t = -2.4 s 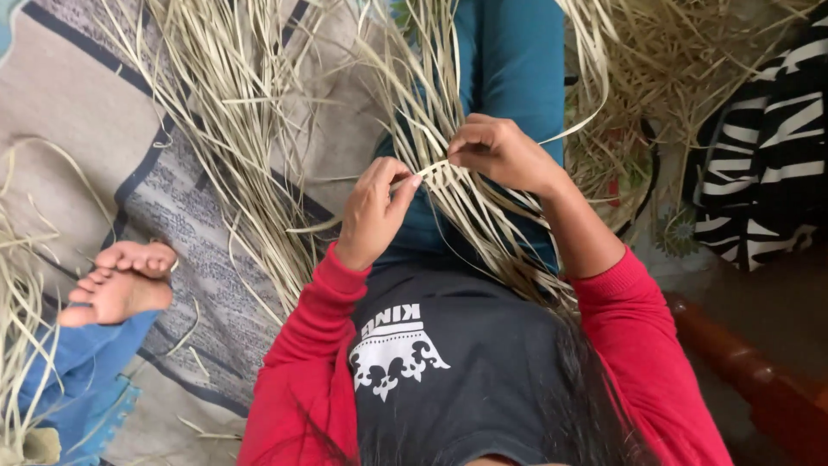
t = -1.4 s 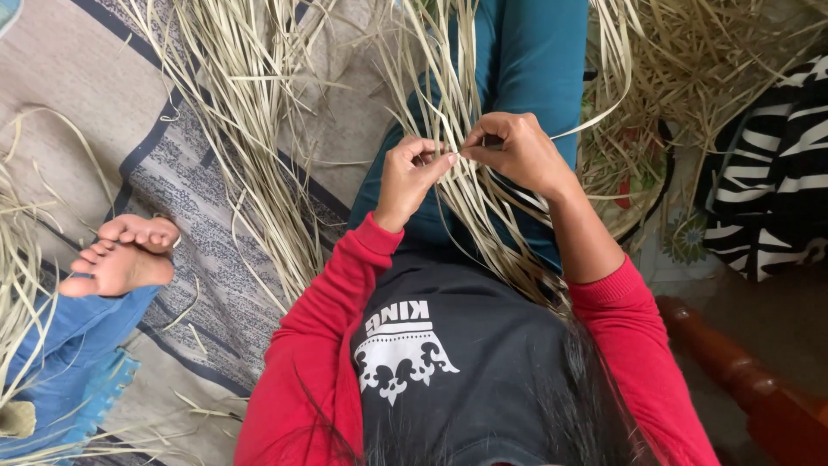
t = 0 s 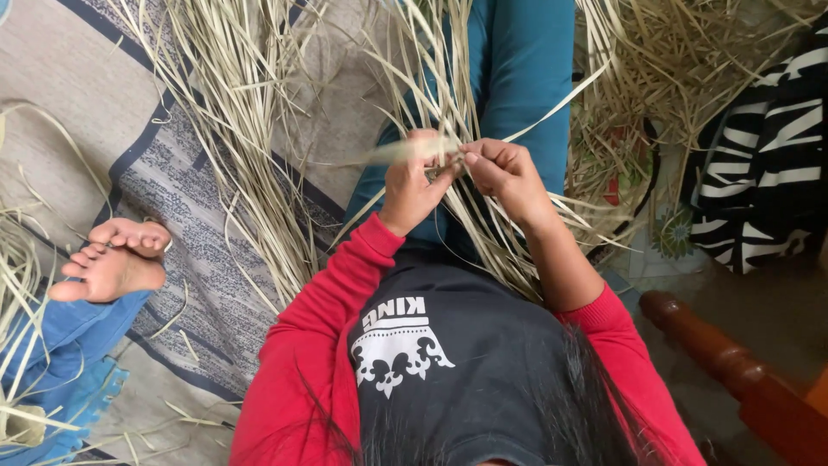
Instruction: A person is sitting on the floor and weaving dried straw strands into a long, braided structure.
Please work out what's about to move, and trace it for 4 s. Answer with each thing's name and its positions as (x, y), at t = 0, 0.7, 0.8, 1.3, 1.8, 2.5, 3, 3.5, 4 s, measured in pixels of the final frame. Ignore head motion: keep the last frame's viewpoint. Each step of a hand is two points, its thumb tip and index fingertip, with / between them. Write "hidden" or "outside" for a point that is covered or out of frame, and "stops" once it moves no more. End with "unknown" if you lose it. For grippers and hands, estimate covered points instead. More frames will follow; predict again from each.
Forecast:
partly woven bundle of straw strands: (455, 163) (450, 157) (450, 155) (455, 159) (458, 153) (465, 149) (459, 143) (457, 137) (459, 158)
right hand: (468, 157)/(464, 165) (456, 144)/(464, 140) (451, 141)/(465, 143) (469, 184)/(465, 191) (469, 172)/(470, 165) (470, 169)/(478, 167) (469, 154)/(461, 154) (465, 136)/(468, 137) (475, 188)/(488, 191)

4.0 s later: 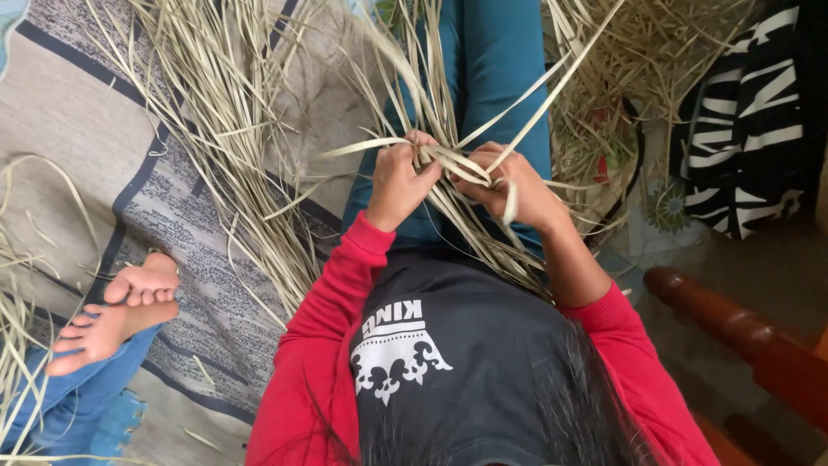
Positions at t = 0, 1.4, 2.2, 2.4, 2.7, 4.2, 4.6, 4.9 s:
partly woven bundle of straw strands: (437, 158) (442, 153) (442, 157) (442, 154) (446, 153) (452, 151) stops
left hand: (443, 162)/(437, 146) (458, 165)/(442, 168) (450, 152)/(436, 167) (452, 154)/(441, 161) (449, 146)/(441, 160) (460, 147)/(452, 145) (468, 147)/(463, 148) (470, 151)/(459, 153)
right hand: (455, 186)/(469, 187) (460, 139)/(451, 125) (461, 180)/(480, 181) (479, 170)/(487, 160) (466, 163)/(469, 162) (472, 166)/(479, 166) (571, 152)/(572, 130) (619, 140)/(764, 49)

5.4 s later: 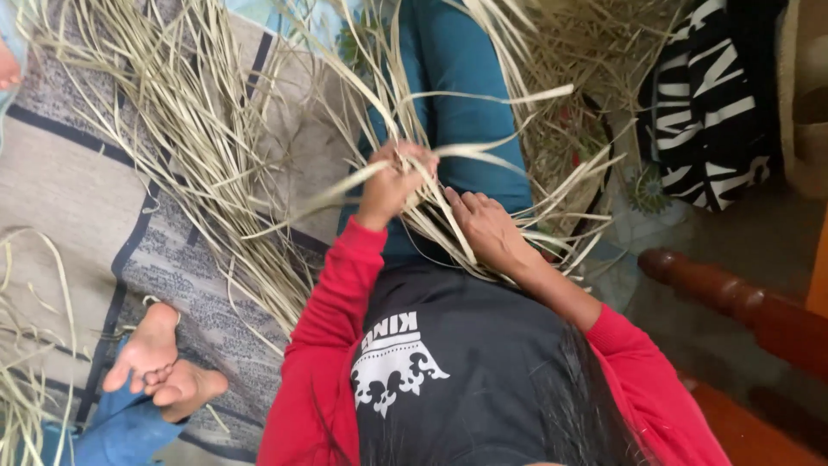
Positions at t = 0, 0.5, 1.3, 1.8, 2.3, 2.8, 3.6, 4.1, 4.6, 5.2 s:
partly woven bundle of straw strands: (417, 171) (411, 192) (395, 197) (396, 197) (401, 194) (402, 192) (407, 191) (415, 193) (412, 189) (408, 198)
left hand: (438, 166)/(432, 159) (390, 175)/(382, 169) (382, 201)/(382, 195) (395, 207)/(385, 193) (391, 202)/(389, 196) (393, 198)/(390, 188) (399, 195)/(402, 192) (402, 186)/(398, 198) (405, 193)/(391, 209) (396, 189)/(380, 217)
right hand: (455, 214)/(448, 191) (454, 240)/(450, 185) (398, 201)/(387, 190) (390, 201)/(386, 197) (397, 210)/(397, 205) (399, 218)/(397, 210) (401, 198)/(404, 194) (448, 200)/(446, 193) (483, 157)/(488, 125) (404, 227)/(420, 217)

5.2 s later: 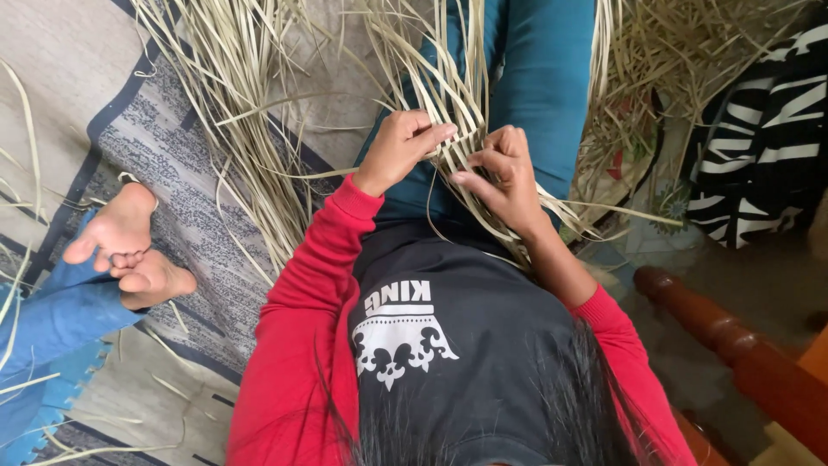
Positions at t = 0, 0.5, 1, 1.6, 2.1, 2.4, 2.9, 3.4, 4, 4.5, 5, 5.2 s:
partly woven bundle of straw strands: (459, 142) (459, 140) (466, 142) (495, 145) (485, 144) (495, 137) (475, 145) (457, 144) (464, 127) (479, 125) (482, 131) (453, 135)
left hand: (453, 129)/(424, 157) (449, 137)/(434, 152) (451, 136)/(444, 143) (479, 158)/(470, 155) (477, 145)/(465, 148) (478, 154)/(468, 150) (462, 159)/(456, 155) (451, 105)/(414, 68) (369, 48)/(354, 9) (500, 123)/(493, 102) (500, 127)/(495, 117) (457, 136)/(455, 122)
right hand: (452, 177)/(469, 169) (438, 173)/(415, 169) (514, 246)/(507, 234) (537, 253)/(522, 257) (553, 241)/(549, 234) (638, 274)/(652, 255) (484, 200)/(522, 126) (487, 232)/(495, 164) (492, 223)/(518, 159) (479, 224)/(501, 161) (478, 231)/(509, 162) (489, 232)/(502, 168)

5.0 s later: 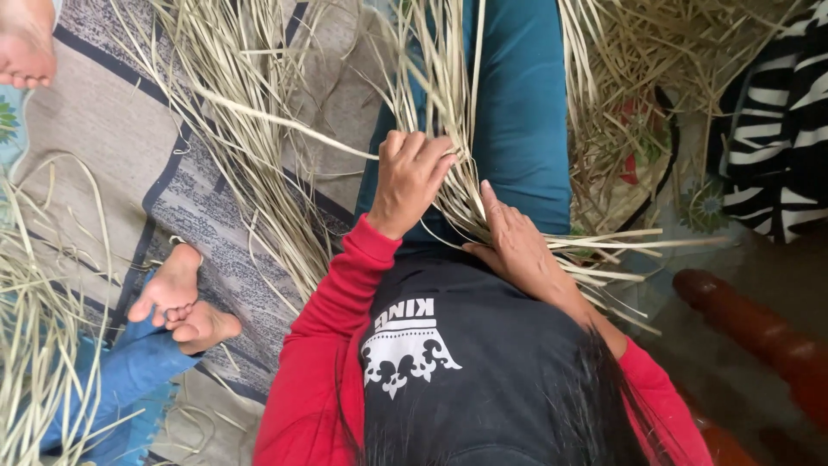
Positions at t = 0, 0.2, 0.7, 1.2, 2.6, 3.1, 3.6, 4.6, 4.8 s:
partly woven bundle of straw strands: (450, 158) (425, 165) (429, 170) (435, 179) (435, 143) (432, 146) (435, 137) (443, 130) (443, 132)
left hand: (458, 154)/(452, 146) (420, 168)/(416, 156) (425, 173)/(413, 156) (418, 197)/(416, 180) (422, 155)/(410, 144) (416, 153)/(403, 147) (436, 144)/(419, 128) (449, 131)/(436, 113) (448, 130)/(440, 118)
right hand: (469, 250)/(486, 182) (481, 249)/(483, 188) (482, 238)/(459, 201) (466, 263)/(470, 198) (471, 234)/(474, 176) stops

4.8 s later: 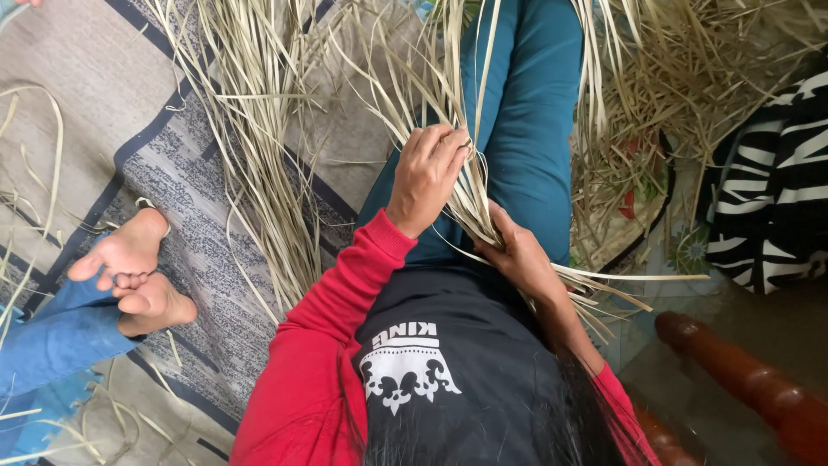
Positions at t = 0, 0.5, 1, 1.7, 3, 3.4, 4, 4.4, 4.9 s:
partly woven bundle of straw strands: (462, 148) (462, 148) (431, 163) (443, 155) (500, 148) (508, 152) (498, 149) (495, 148) (512, 164)
left hand: (472, 145)/(467, 132) (458, 144)/(465, 139) (399, 174)/(401, 172) (428, 171)/(407, 192) (419, 73)/(421, 67) (507, 165)/(496, 148) (493, 160)/(488, 142) (499, 151)/(500, 140) (502, 175)/(527, 136)
right hand: (472, 251)/(478, 200) (475, 266)/(485, 196) (527, 247)/(514, 204) (544, 247)/(538, 225) (554, 273)/(558, 229) (548, 272)/(546, 229) (537, 280)/(539, 232) (533, 287)/(534, 242) (580, 227)/(573, 197)

